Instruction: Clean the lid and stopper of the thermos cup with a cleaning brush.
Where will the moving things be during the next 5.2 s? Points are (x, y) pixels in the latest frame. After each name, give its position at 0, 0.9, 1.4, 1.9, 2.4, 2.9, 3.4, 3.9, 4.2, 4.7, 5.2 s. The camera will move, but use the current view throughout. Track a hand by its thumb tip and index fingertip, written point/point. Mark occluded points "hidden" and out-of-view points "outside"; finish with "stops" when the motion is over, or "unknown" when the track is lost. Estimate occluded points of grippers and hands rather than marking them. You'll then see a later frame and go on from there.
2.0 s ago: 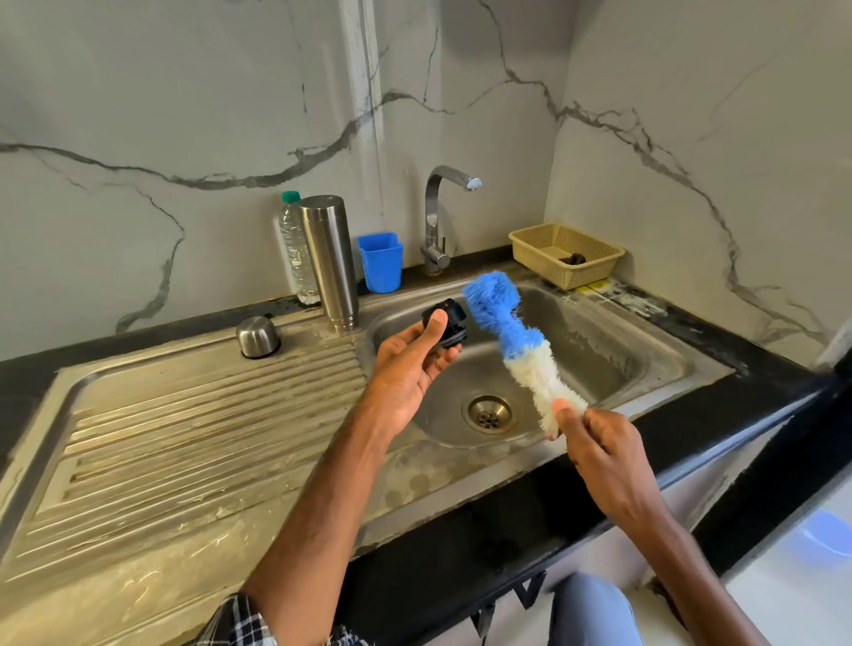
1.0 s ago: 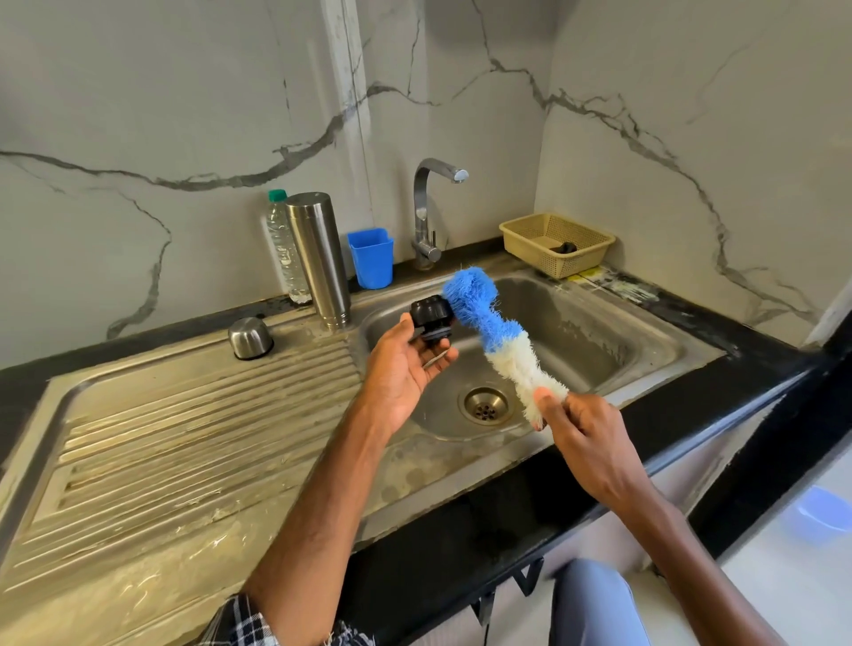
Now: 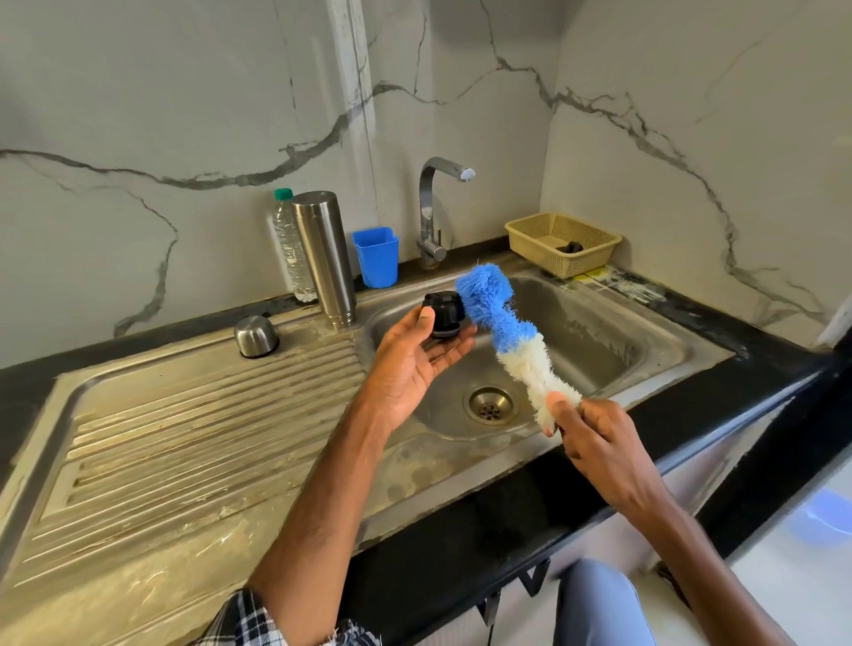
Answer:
black thermos stopper: (443, 313) (450, 323) (448, 326) (459, 330) (459, 329) (458, 316) (441, 315) (441, 319) (453, 322) stops
left hand: (434, 316)/(443, 307) (461, 335)/(453, 297) (462, 343)/(445, 298) (471, 351)/(455, 305) (463, 351)/(459, 308) (462, 335)/(446, 307) (450, 328)/(431, 304) (458, 335)/(443, 300) (461, 341)/(446, 298) (457, 343)/(447, 305) (464, 340)/(442, 313)
right hand: (549, 397)/(551, 445) (554, 396)/(558, 439) (555, 393)/(564, 436) (561, 386)/(567, 431) (563, 386)/(576, 433) (548, 394)/(550, 441) (548, 397)/(555, 446) (544, 395)/(551, 441) (554, 389)/(557, 433) (562, 402)/(569, 448) (555, 405)/(566, 453)

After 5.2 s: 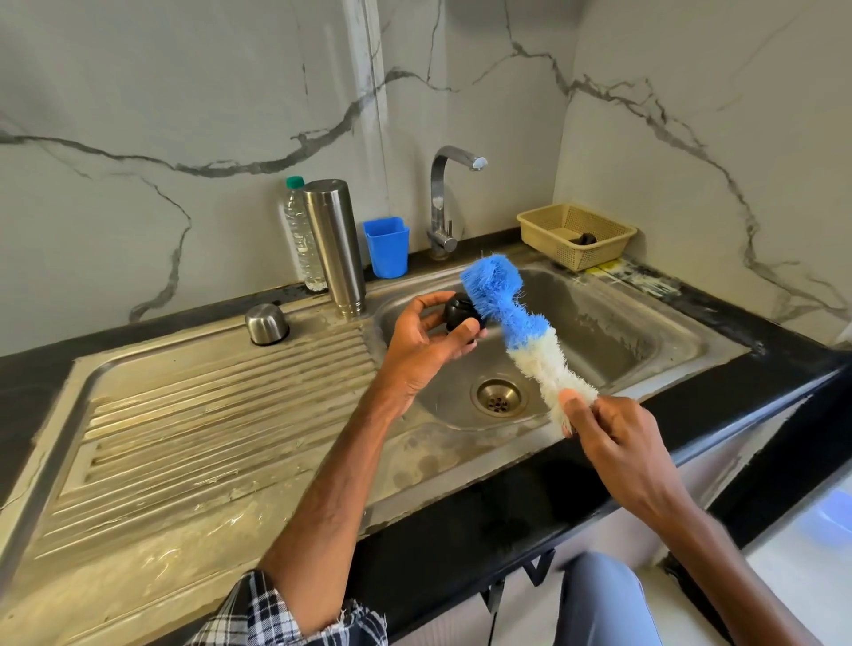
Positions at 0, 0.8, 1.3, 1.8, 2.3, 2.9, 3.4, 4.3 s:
black thermos stopper: (462, 313) (467, 301) (471, 312) (472, 322) (480, 315) (457, 309) (464, 318) (454, 325)
blue and white bottle brush: (538, 354) (482, 270) (507, 273) (510, 281) (523, 280) (523, 297) (487, 293) (468, 295)
left hand: (474, 330)/(452, 303) (475, 326)/(454, 284) (478, 325)/(461, 282) (477, 342)/(450, 308) (488, 334)/(453, 295) (471, 332)/(450, 291) (489, 342)/(467, 291) (483, 342)/(463, 305)
right hand: (566, 397)/(575, 445) (490, 288)/(461, 310) (489, 301)/(486, 316) (487, 309)/(494, 325) (497, 301)/(493, 317) (535, 323)/(517, 339) (501, 339)/(485, 352) (503, 354)/(478, 372)

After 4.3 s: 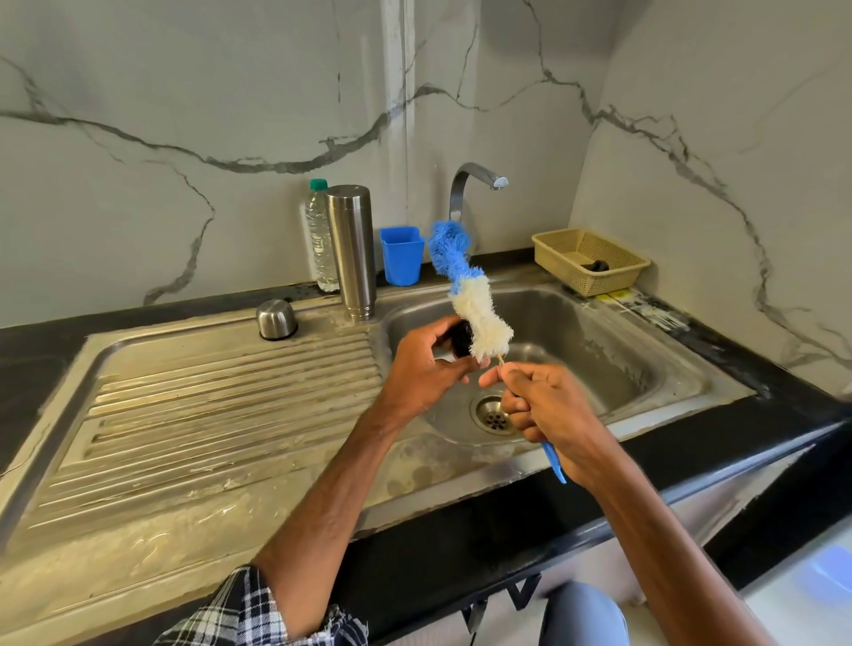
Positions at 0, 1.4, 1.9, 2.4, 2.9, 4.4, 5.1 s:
black thermos stopper: (462, 338) (489, 365) (461, 347) (464, 356) (465, 360) (461, 336) (329, 291)
blue and white bottle brush: (479, 310) (496, 310) (483, 317) (482, 318) (483, 335) (513, 293) (449, 268)
left hand: (489, 357)/(473, 320) (515, 381)/(501, 366) (490, 364)/(480, 337) (499, 370)/(482, 349) (494, 372)/(474, 353) (489, 348)/(462, 321) (344, 296)/(326, 294)
right hand: (508, 371)/(482, 387) (519, 356)/(499, 380) (509, 363)/(491, 393) (508, 371)/(500, 403) (507, 388)/(505, 418) (517, 320)/(486, 342) (440, 316)/(423, 315)

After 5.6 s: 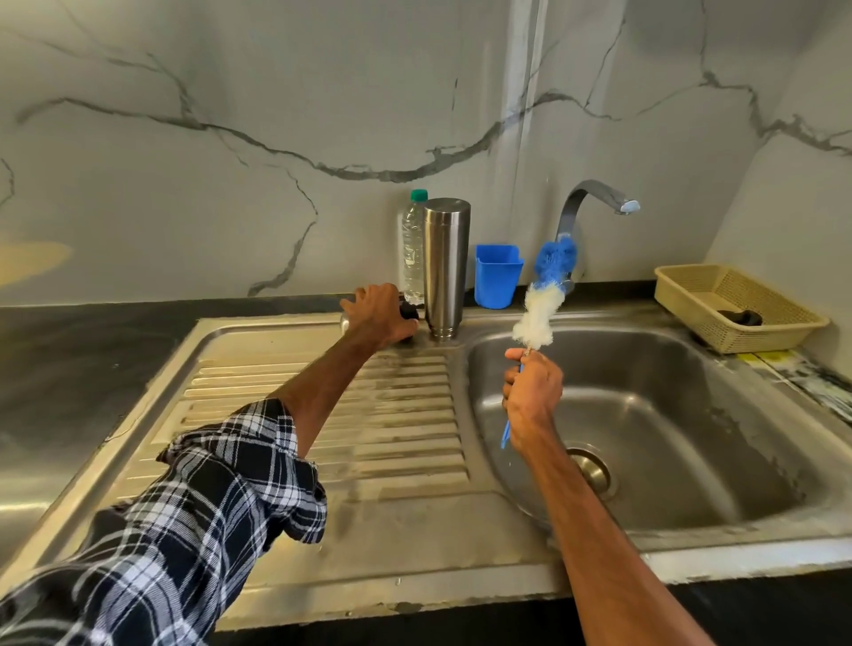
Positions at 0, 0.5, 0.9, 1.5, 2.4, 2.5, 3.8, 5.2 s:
blue and white bottle brush: (541, 309) (533, 309) (536, 311) (633, 351) (647, 473) (648, 468) (630, 430) (606, 450)
steel thermos lid cup: (349, 324) (363, 331) (358, 325) (552, 369) (576, 451) (573, 445) (559, 412) (545, 399)
left hand: (415, 325)/(394, 312) (378, 301)/(361, 309) (375, 326)/(356, 323) (531, 336)/(533, 352) (564, 397)/(557, 403) (562, 390)/(554, 405) (528, 356)/(536, 378) (521, 352)/(531, 370)
right hand: (527, 361)/(506, 355) (522, 362)/(503, 355) (526, 360)/(505, 358) (676, 418)/(666, 419) (744, 542)/(746, 522) (742, 538)/(745, 516) (729, 511)/(734, 488) (684, 515)/(671, 567)

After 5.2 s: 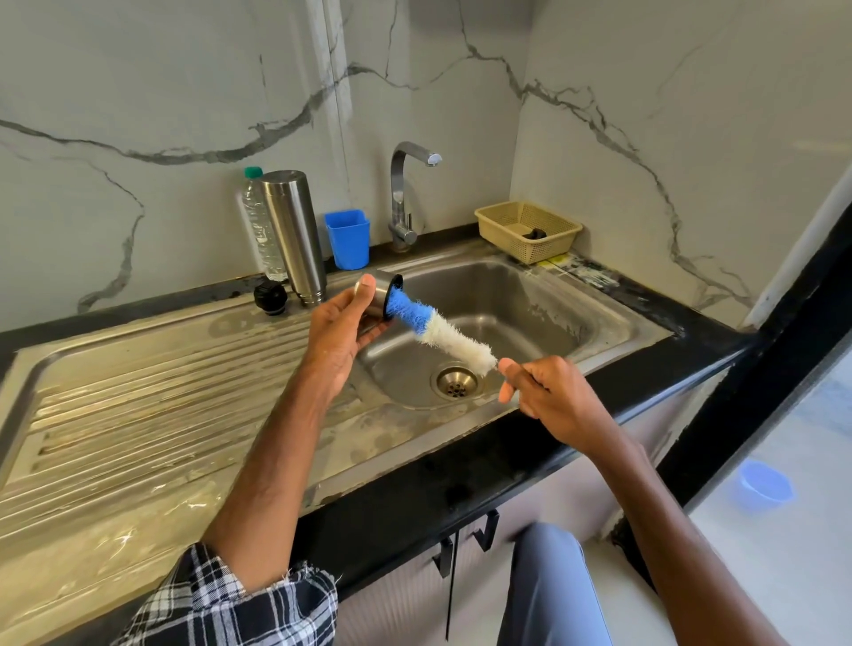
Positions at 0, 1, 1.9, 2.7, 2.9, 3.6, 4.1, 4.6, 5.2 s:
blue and white bottle brush: (449, 338) (471, 331) (474, 323) (496, 315) (490, 316) (510, 310) (516, 312) (512, 314) (501, 317)
steel thermos lid cup: (382, 294) (386, 300) (393, 309) (397, 309) (398, 306) (401, 307) stops
left hand: (374, 286)/(386, 299) (380, 294)/(380, 295) (387, 301)/(391, 303) (396, 302)/(397, 304) (397, 302)/(398, 302) (398, 303)/(398, 303) (403, 306)/(403, 306) (398, 304)/(398, 303) (402, 308)/(402, 308)
right hand: (501, 361)/(502, 399) (524, 353)/(523, 347) (538, 334)/(541, 318) (555, 326)/(557, 311) (555, 329)/(556, 314) (573, 323)/(576, 308) (570, 326)/(572, 308) (567, 324)/(571, 306) (567, 328)/(566, 312)

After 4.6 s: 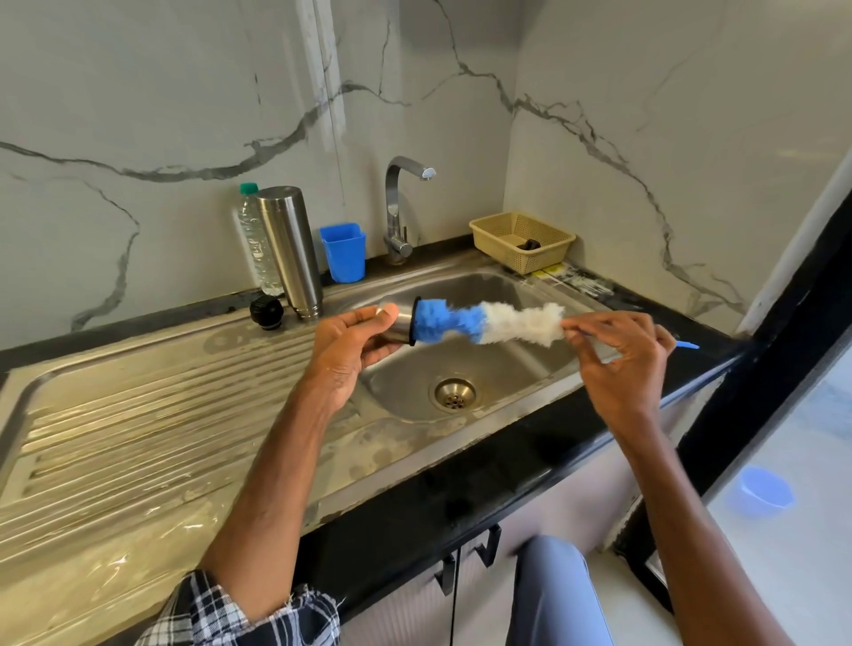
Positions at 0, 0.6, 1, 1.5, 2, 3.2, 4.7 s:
blue and white bottle brush: (509, 324) (497, 327) (489, 336) (482, 337) (486, 332) (509, 323) (498, 339)
left hand: (395, 316)/(394, 315) (398, 320)/(399, 320) (400, 323)/(399, 321) (397, 319)/(396, 317) (397, 323)/(385, 308) (401, 321)/(392, 292) (411, 335)/(402, 293)
right hand: (563, 333)/(566, 315) (563, 337)/(561, 321) (557, 346)/(556, 330) (548, 352)/(547, 335) (547, 348)/(544, 334) (571, 339)/(566, 333) (563, 350)/(558, 354)

